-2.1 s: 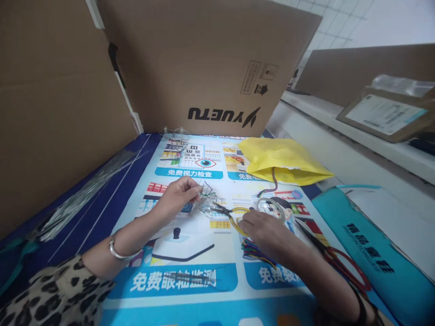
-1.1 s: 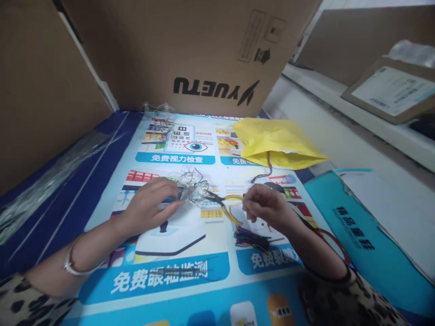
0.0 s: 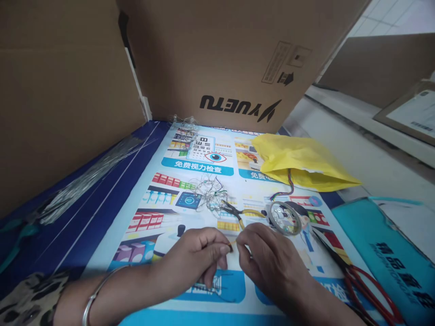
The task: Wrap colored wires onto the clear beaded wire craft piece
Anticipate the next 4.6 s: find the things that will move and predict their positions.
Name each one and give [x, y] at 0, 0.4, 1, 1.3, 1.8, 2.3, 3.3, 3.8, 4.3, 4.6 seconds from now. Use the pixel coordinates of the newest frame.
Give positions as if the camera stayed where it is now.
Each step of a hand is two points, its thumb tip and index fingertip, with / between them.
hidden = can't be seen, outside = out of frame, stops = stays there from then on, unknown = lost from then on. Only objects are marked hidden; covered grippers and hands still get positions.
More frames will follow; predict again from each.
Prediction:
short yellow wire: [239, 244] hidden hidden hidden hidden [210, 228] [210, 221] [210, 221] [213, 214] [216, 213]
left hand: [229, 246]/[225, 263] [221, 246]/[218, 259] [213, 235]/[208, 243] [194, 209]/[195, 204] [199, 203]/[202, 198] [202, 201]/[200, 204] [198, 201]/[199, 203] [197, 201]/[200, 204] [199, 208]/[202, 212] [200, 210]/[204, 215]
right hand: [244, 242]/[241, 255] [232, 252]/[220, 231] [230, 242]/[222, 246] [228, 238]/[221, 241] [225, 236]/[218, 240] [215, 227]/[207, 229] [213, 223]/[205, 225] [214, 220]/[206, 224] [211, 215]/[208, 217] [218, 210]/[216, 212]

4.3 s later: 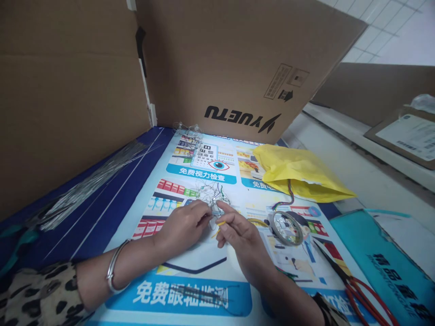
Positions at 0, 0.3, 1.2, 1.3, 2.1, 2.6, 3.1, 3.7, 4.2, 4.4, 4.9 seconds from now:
short yellow wire: [222, 224] [226, 223] [233, 224] [233, 224] [236, 225] [236, 222] [237, 221] [237, 221] [236, 222] [237, 221] [239, 220]
left hand: [206, 217]/[209, 221] [207, 219]/[211, 224] [207, 219]/[207, 214] [204, 218]/[207, 213] [198, 201]/[199, 201] [198, 200]/[200, 201] [198, 204]/[200, 202] [198, 207]/[201, 205] [201, 214]/[206, 217] [200, 214]/[208, 215] [200, 211]/[206, 213]
right hand: [221, 225]/[217, 226] [229, 220]/[226, 221] [237, 216]/[235, 218] [237, 216]/[235, 218] [240, 216]/[238, 217] [240, 216]/[238, 217] [241, 217]/[239, 217] [241, 216]/[239, 217] [240, 217]/[238, 218] [241, 217]/[238, 217] [243, 215]/[242, 216]

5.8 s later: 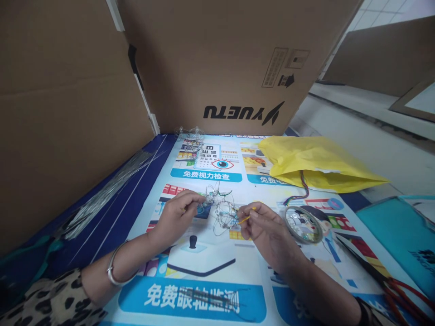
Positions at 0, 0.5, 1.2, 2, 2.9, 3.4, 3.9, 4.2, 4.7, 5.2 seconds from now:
short yellow wire: [247, 217] [249, 217] [249, 217] [249, 217] [251, 214] [258, 207] [257, 208] [253, 215] [256, 215] [253, 217]
left hand: [194, 202]/[205, 202] [201, 201]/[202, 198] [203, 205]/[203, 196] [203, 206]/[204, 197] [197, 204]/[210, 197] [199, 200]/[212, 187] [202, 201]/[213, 187] [205, 203]/[212, 187] [205, 204]/[211, 187] [201, 203]/[212, 188]
right hand: [250, 212]/[248, 213] [253, 212]/[250, 212] [254, 213]/[251, 213] [253, 212]/[251, 214] [256, 209]/[252, 210] [262, 203]/[261, 202] [262, 205]/[259, 204] [257, 209]/[252, 209] [259, 209]/[255, 209] [255, 211]/[252, 213]

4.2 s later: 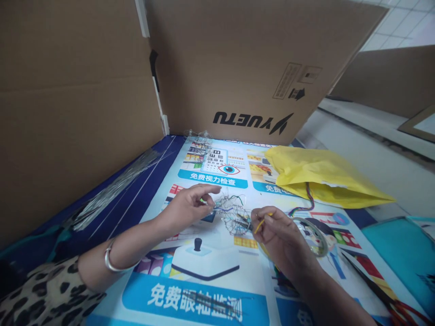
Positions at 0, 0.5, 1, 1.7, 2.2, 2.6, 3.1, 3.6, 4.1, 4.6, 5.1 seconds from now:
short yellow wire: [261, 223] [264, 222] [261, 224] [260, 224] [259, 225] [255, 228] [258, 231] [261, 233] [262, 233] [253, 225] hidden
left hand: [214, 206]/[221, 191] [213, 207]/[220, 191] [209, 206]/[221, 192] [208, 205]/[220, 193] [210, 204]/[216, 199] [212, 208]/[215, 211] [217, 222]/[210, 219] [214, 220]/[206, 219] [214, 222]/[208, 223] [216, 223]/[212, 224] [212, 219]/[213, 223]
right hand: [266, 217]/[261, 216] [268, 217]/[264, 217] [264, 219]/[261, 220] [263, 218]/[261, 220] [262, 219]/[259, 220] [258, 221]/[255, 223] [259, 222]/[255, 223] [260, 222]/[257, 224] [256, 220]/[254, 222] [255, 225]/[249, 224] [234, 252]/[226, 250]

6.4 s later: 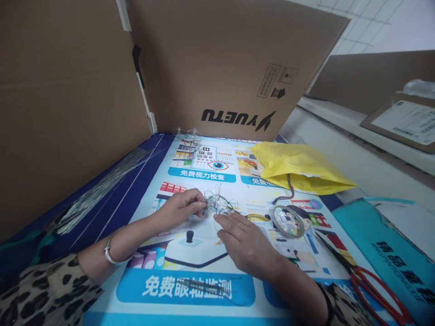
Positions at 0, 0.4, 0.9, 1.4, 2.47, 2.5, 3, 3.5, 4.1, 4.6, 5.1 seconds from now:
clear beaded wire craft piece: [219, 206] [218, 206] [218, 207] [217, 207] [221, 210] [222, 210] [224, 211] [219, 207] [219, 199] [216, 196] [219, 200]
left hand: [204, 204]/[205, 208] [205, 202]/[203, 202] [204, 201]/[202, 205] [204, 198]/[201, 202] [201, 193]/[199, 197] [201, 192]/[199, 197] [203, 192]/[199, 197] [202, 193]/[200, 197] [201, 193]/[201, 197] [205, 202]/[204, 208] [199, 192]/[198, 197]
right hand: [225, 237]/[218, 238] [225, 236]/[219, 237] [225, 235]/[219, 236] [225, 236]/[219, 236] [248, 208]/[242, 208] [249, 208]/[242, 207] [247, 205]/[244, 214] [234, 219]/[227, 218] [230, 219]/[224, 217] [226, 207]/[221, 206] [230, 205]/[225, 205]

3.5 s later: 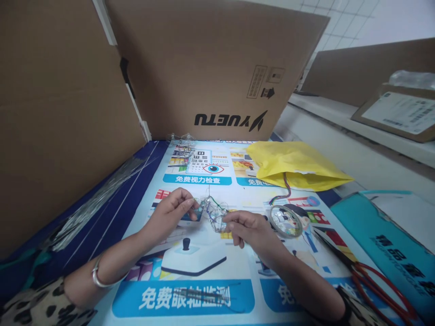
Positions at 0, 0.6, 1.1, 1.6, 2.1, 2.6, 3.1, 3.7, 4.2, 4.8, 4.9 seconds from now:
clear beaded wire craft piece: [213, 212] [212, 204] [209, 201] [212, 205] [209, 205] [208, 206] [207, 208] [208, 208] [208, 212] stops
left hand: [194, 199]/[193, 204] [193, 199]/[194, 204] [198, 209]/[198, 214] [192, 198]/[191, 204] [188, 193]/[185, 200] [188, 191]/[187, 199] [193, 194]/[188, 198] [196, 199]/[189, 201] [197, 202]/[192, 205] [199, 206]/[195, 209] [199, 206]/[195, 209]
right hand: [229, 223]/[222, 223] [225, 223]/[219, 222] [219, 212]/[216, 211] [224, 210]/[219, 210] [225, 210]/[220, 210] [225, 211]/[219, 210] [225, 211]/[220, 210] [222, 214]/[216, 215] [220, 215]/[215, 224] [219, 216]/[219, 226] [220, 216]/[220, 227]

